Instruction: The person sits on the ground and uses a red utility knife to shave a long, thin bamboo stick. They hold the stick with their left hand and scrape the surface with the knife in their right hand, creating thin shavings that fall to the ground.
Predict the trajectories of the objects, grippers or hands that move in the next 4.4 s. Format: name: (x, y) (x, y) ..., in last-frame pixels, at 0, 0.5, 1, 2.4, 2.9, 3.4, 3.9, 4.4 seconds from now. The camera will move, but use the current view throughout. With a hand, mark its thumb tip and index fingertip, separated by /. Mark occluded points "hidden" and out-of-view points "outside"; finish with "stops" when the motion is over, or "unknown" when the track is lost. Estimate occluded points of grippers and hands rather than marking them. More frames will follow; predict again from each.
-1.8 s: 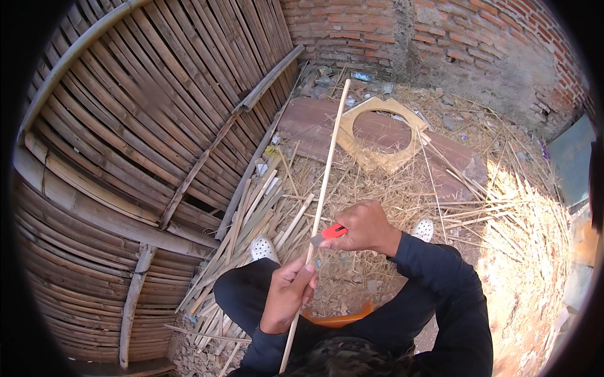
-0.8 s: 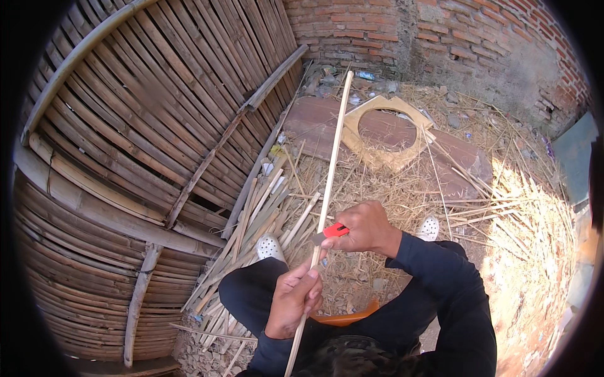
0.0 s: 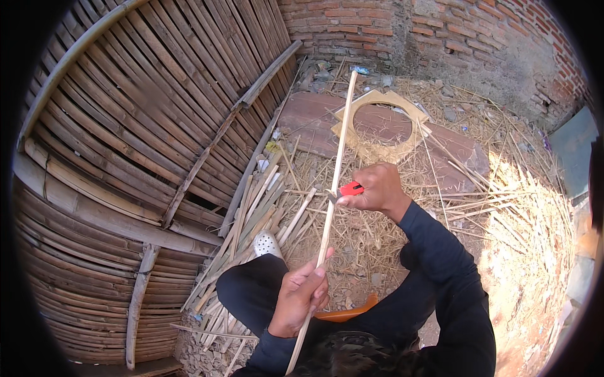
long thin bamboo stick: (328, 222) (368, 245) (322, 220) (315, 228) (312, 246) (314, 244) (321, 245) (324, 230)
red utility knife: (350, 189) (428, 126) (344, 220) (326, 232) (328, 226) (334, 204) (395, 158) (332, 243)
left hand: (323, 270)/(331, 252) (334, 321)/(345, 307) (315, 266)/(322, 250) (308, 275)/(308, 251) (308, 280)/(308, 259) (310, 288)/(313, 266) (314, 294)/(315, 275) (318, 278)/(315, 254)
right hand: (336, 200)/(364, 187) (420, 119)/(429, 137) (334, 226)/(360, 213) (316, 233)/(340, 222) (317, 239)/(341, 228) (328, 200)/(351, 201) (379, 155)/(400, 174) (324, 251)/(348, 232)

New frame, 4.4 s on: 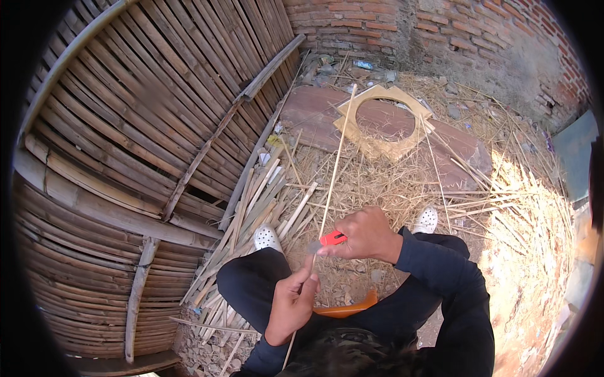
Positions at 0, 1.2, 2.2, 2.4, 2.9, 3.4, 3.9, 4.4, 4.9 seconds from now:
long thin bamboo stick: (323, 226) (321, 227) (333, 225) (337, 229) (357, 274) (325, 214) (320, 209) (333, 226) (339, 230)
red utility knife: (331, 239) (346, 188) (366, 161) (372, 146) (357, 186) (338, 235) (338, 210) (359, 157) (371, 147)
left hand: (316, 274)/(314, 250) (310, 283)/(312, 259) (313, 298)/(318, 271) (318, 307)/(324, 290) (317, 326)/(321, 314) (314, 269)/(317, 248) (315, 265)/(316, 244) (321, 283)/(322, 261) (327, 304)/(326, 282)
right hand: (323, 248)/(347, 228) (329, 207)/(353, 201) (351, 169)/(375, 165) (364, 146)/(388, 149) (439, 129)/(448, 144) (330, 239)/(359, 223) (326, 227)/(353, 211) (342, 170)/(367, 170) (361, 148)/(382, 154)

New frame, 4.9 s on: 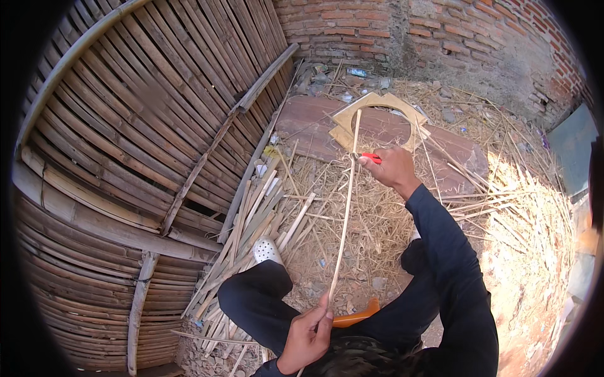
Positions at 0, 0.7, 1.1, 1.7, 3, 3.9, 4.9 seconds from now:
long thin bamboo stick: (342, 242) (320, 244) (327, 225) (326, 234) (302, 256) (325, 224) (329, 233)
red utility knife: (370, 157) (414, 145) (345, 230) (343, 216) (428, 144) (343, 230) (352, 211)
left hand: (331, 315)/(330, 294) (312, 304)/(313, 285) (318, 274)/(323, 255) (324, 276)/(326, 259) (296, 317)/(300, 301) (318, 276)/(321, 252) (318, 293)/(323, 269)
right hand: (361, 158)/(381, 163) (404, 144)/(419, 164) (335, 248)/(359, 229) (330, 231)/(357, 217) (421, 141)/(431, 155) (330, 249)/(354, 231) (338, 231)/(363, 219)

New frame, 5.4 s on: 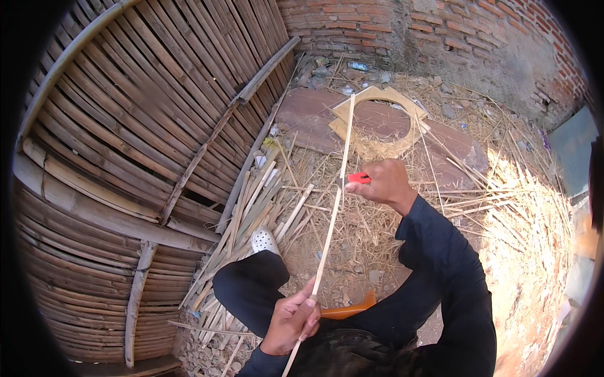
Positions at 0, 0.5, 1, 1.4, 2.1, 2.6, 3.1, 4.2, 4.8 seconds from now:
long thin bamboo stick: (329, 235) (359, 256) (317, 219) (327, 210) (323, 215) (339, 232) (299, 246) (325, 230) (324, 246)
red utility knife: (358, 178) (403, 129) (356, 200) (338, 224) (349, 186) (377, 142) (402, 139) (351, 180) (432, 133)
left hand: (313, 302)/(319, 279) (326, 342)/(334, 323) (313, 271)/(311, 247) (317, 266)/(316, 242) (314, 276)/(312, 250) (319, 309)/(320, 284) (297, 312)/(295, 291) (313, 299)/(322, 281) (310, 314)/(316, 296)
right hand: (346, 189)/(373, 183) (415, 128)/(427, 138) (349, 209)/(371, 201) (330, 231)/(356, 215) (334, 201)/(362, 192) (365, 145)/(386, 148) (392, 135)/(410, 151) (339, 190)/(361, 182) (419, 127)/(427, 148)

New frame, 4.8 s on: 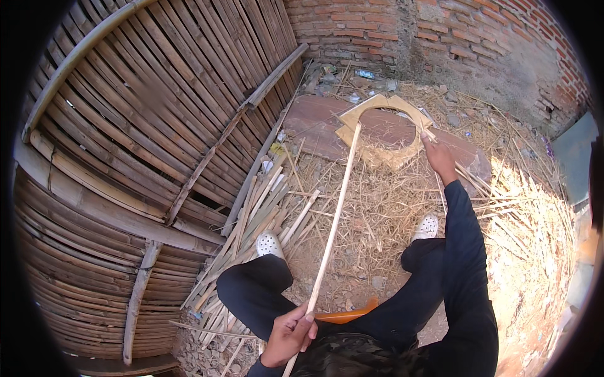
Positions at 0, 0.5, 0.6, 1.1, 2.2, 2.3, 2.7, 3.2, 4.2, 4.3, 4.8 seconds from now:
long thin bamboo stick: (327, 251) (331, 230) (329, 228) (329, 230) (325, 226) (323, 227) (326, 223) (325, 235) (332, 239) (341, 247) (318, 243)
red utility knife: (432, 141) (353, 199) (343, 222) (352, 189) (334, 249) (334, 239) (333, 246) (343, 211) (360, 175) (380, 148) (358, 202)
left hand: (312, 317)/(319, 299) (322, 283)/(325, 262) (321, 283)/(324, 263) (321, 281)/(325, 264) (315, 282)/(316, 263) (316, 281)/(316, 261) (318, 279)/(327, 265) (318, 284)/(324, 269) (321, 298)/(326, 279) (324, 311)/(330, 294) (309, 295)/(311, 276)
right hand: (420, 135)/(428, 156) (338, 218)/(365, 210) (332, 233)/(361, 222) (335, 206)/(363, 201) (325, 257)/(352, 238) (325, 252)/(354, 232) (326, 245)/(351, 231) (328, 233)/(355, 221) (350, 176)/(373, 178) (370, 147)/(390, 157) (349, 209)/(372, 207)

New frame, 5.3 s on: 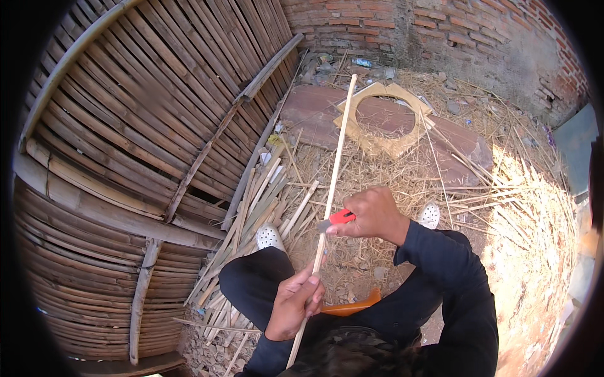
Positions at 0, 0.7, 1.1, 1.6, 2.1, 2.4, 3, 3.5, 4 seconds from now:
long thin bamboo stick: (327, 220) (326, 224) (354, 245) (349, 249) (308, 261) (312, 233) (314, 223) (317, 223) (316, 228)
red utility knife: (340, 219) (343, 212) (403, 127) (399, 137) (442, 143) (362, 179) (331, 219) (328, 231) (330, 215)
left hand: (316, 277)/(324, 259) (315, 285)/(326, 268) (325, 316)/(338, 303) (323, 312)/(336, 300) (297, 325)/(308, 316) (306, 283)/(314, 267) (313, 273)/(312, 251) (314, 277)/(312, 252) (313, 281)/(311, 256)
right hand: (329, 226)/(356, 212) (332, 212)/(356, 202) (391, 129)/(409, 135) (390, 141)/(408, 141) (424, 131)/(433, 146) (351, 185)/(375, 186) (320, 241)/(346, 220) (319, 239)/(345, 221) (319, 223)/(340, 206)

